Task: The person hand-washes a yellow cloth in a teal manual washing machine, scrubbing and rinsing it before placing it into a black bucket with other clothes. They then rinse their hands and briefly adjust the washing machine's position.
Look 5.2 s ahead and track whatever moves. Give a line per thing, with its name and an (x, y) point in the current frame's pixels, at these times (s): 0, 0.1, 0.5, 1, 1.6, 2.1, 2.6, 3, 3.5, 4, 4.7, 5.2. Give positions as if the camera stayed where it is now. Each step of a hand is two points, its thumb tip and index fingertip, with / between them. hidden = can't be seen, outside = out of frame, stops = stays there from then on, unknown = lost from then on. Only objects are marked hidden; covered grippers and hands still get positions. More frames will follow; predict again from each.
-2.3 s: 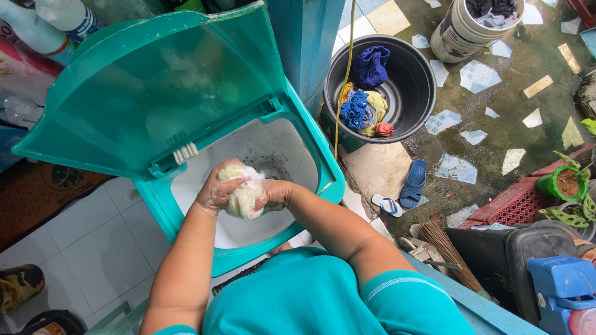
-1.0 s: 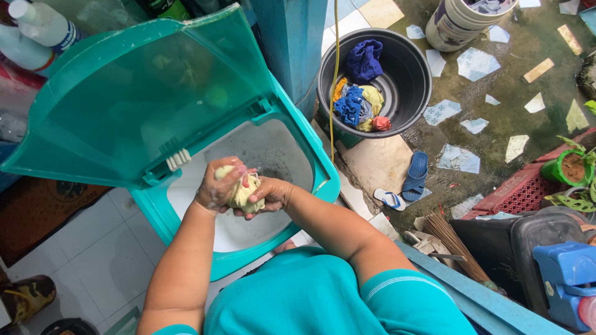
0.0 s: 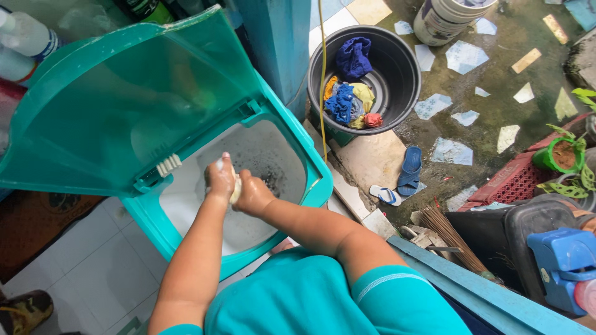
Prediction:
pale yellow cloth: (235, 188) (232, 186) (234, 176) (366, 79) (383, 68) stops
left hand: (227, 154)/(230, 169) (221, 151)/(230, 168) (197, 147)/(228, 152) (249, 135)/(256, 132) (252, 173)/(253, 165) (239, 219)/(221, 204) (247, 217)/(233, 203) (247, 218)/(232, 207) (251, 216)/(235, 205) (250, 217)/(234, 205) (246, 221)/(231, 207) (244, 229)/(238, 214)
right hand: (232, 203)/(240, 180) (231, 203)/(239, 179) (237, 203)/(239, 160) (349, 90)/(372, 75) (259, 207)/(248, 200) (255, 209)/(217, 167) outside unknown

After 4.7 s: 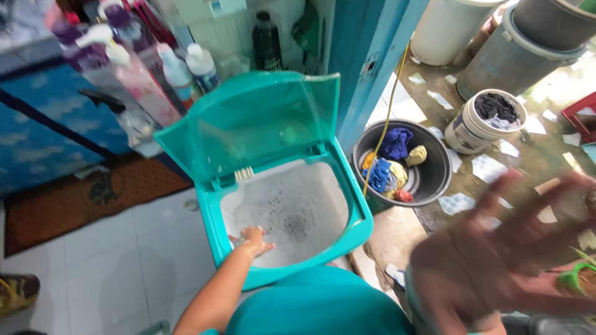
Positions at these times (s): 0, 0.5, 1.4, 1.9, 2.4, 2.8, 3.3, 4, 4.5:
left hand: (274, 247)/(264, 232) (268, 255)/(267, 241) (328, 218)/(315, 200) (315, 236)/(306, 225) (327, 238)/(319, 231) (312, 219)/(305, 216) (302, 223)/(297, 223) (329, 213)/(324, 216) (315, 206)/(326, 225)
right hand: outside/(594, 283) (333, 222)/(324, 215) (326, 218)/(328, 201) (329, 222)/(333, 213) (327, 223)/(331, 215) (329, 222)/(334, 215) (329, 220)/(332, 213) (320, 232)/(321, 247) (323, 207)/(310, 211)

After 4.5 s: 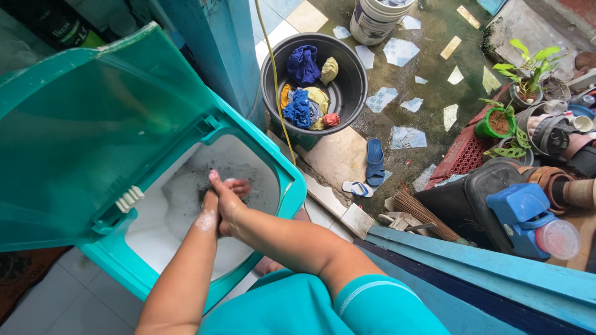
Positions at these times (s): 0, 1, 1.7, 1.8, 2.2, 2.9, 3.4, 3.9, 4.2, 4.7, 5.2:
left hand: (219, 175)/(245, 186) (201, 218)/(193, 208) (201, 254)/(206, 223) (200, 254)/(203, 225) (199, 258)/(201, 233) (253, 153)/(256, 142) (279, 140)/(268, 137) (279, 125)/(273, 126) (288, 126)/(282, 122) (333, 76)/(324, 69) (329, 80)/(322, 75)
right hand: (223, 175)/(215, 184) (214, 190)/(224, 191) (229, 194)/(228, 190) (228, 191)/(227, 188) (232, 187)/(229, 179) (261, 165)/(257, 149) (395, 110)/(391, 104) (422, 117)/(420, 113) (429, 110)/(428, 106) (424, 99)/(423, 97) (426, 110)/(426, 109)

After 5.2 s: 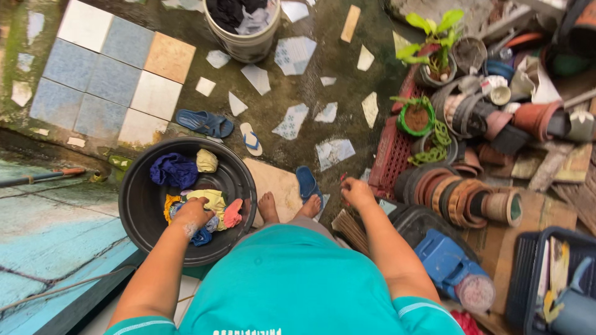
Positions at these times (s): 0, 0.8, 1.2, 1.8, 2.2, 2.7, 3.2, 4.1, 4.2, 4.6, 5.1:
left hand: (213, 213)/(206, 201) (238, 184)/(231, 170) (242, 172)/(232, 159) (230, 179)/(219, 171) (235, 192)/(225, 184) (255, 227)/(245, 233) (283, 213)/(267, 222) (283, 227)/(272, 236) (283, 229)/(274, 238) (289, 226)/(284, 234) (295, 221)/(289, 229)
right hand: (341, 191)/(342, 185) (349, 195)/(350, 189) (355, 187)/(355, 176) (373, 188)/(376, 172) (361, 174)/(361, 159) (327, 118)/(316, 108) (308, 92)/(296, 86) (298, 92)/(286, 88) (296, 93)/(284, 89) (283, 97)/(271, 95) (281, 109)/(270, 108)

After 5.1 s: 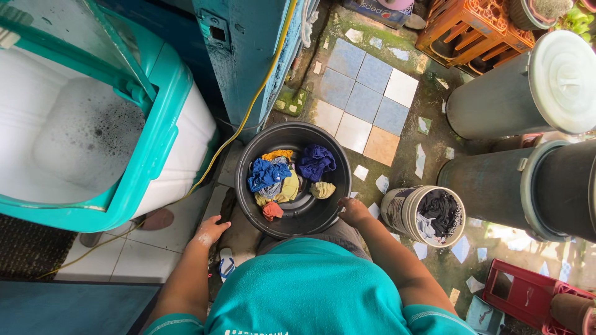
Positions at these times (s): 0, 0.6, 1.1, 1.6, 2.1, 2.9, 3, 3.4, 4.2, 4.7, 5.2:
left hand: (232, 221)/(220, 212) (228, 220)/(216, 211) (228, 224)/(217, 216) (228, 223)/(216, 215) (235, 220)/(224, 212) (255, 209)/(243, 201) (255, 210)/(242, 202) (255, 210)/(239, 202) (262, 226)/(248, 212) (272, 226)/(260, 215) (278, 230)/(265, 219)
right hand: (339, 214)/(340, 203) (343, 214)/(342, 206) (341, 217)/(341, 208) (343, 224)/(344, 214) (346, 229)/(347, 219) (346, 231)/(347, 221) (347, 230)/(348, 221) (352, 226)/(352, 217) (358, 231)/(358, 224) (372, 234)/(372, 227) (374, 231)/(373, 225)

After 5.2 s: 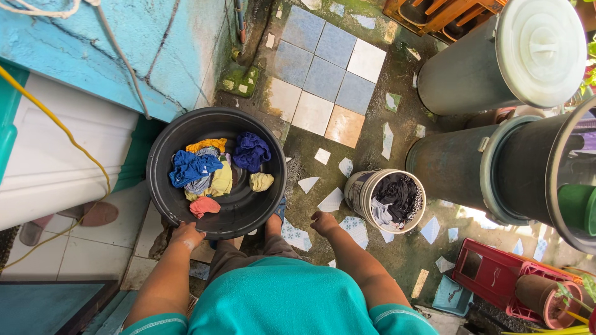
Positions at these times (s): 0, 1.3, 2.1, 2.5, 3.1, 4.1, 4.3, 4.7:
black plastic basin with clothes: (216, 173) (216, 173) (213, 172) (212, 167) (270, 114) (314, 60) (314, 44) (314, 29)
left hand: (206, 232)/(194, 220) (198, 232)/(185, 218) (170, 209)/(156, 210) (168, 200)/(160, 189) (202, 167)/(198, 165) (262, 153)/(256, 128) (266, 149)/(258, 123) (268, 148)/(260, 126)
right hand: (309, 224)/(311, 217) (308, 224)/(310, 220) (260, 205)/(265, 205) (265, 200)/(267, 194) (302, 169)/(307, 167) (327, 92)/(329, 93) (325, 79)/(326, 80) (323, 43)/(329, 45)

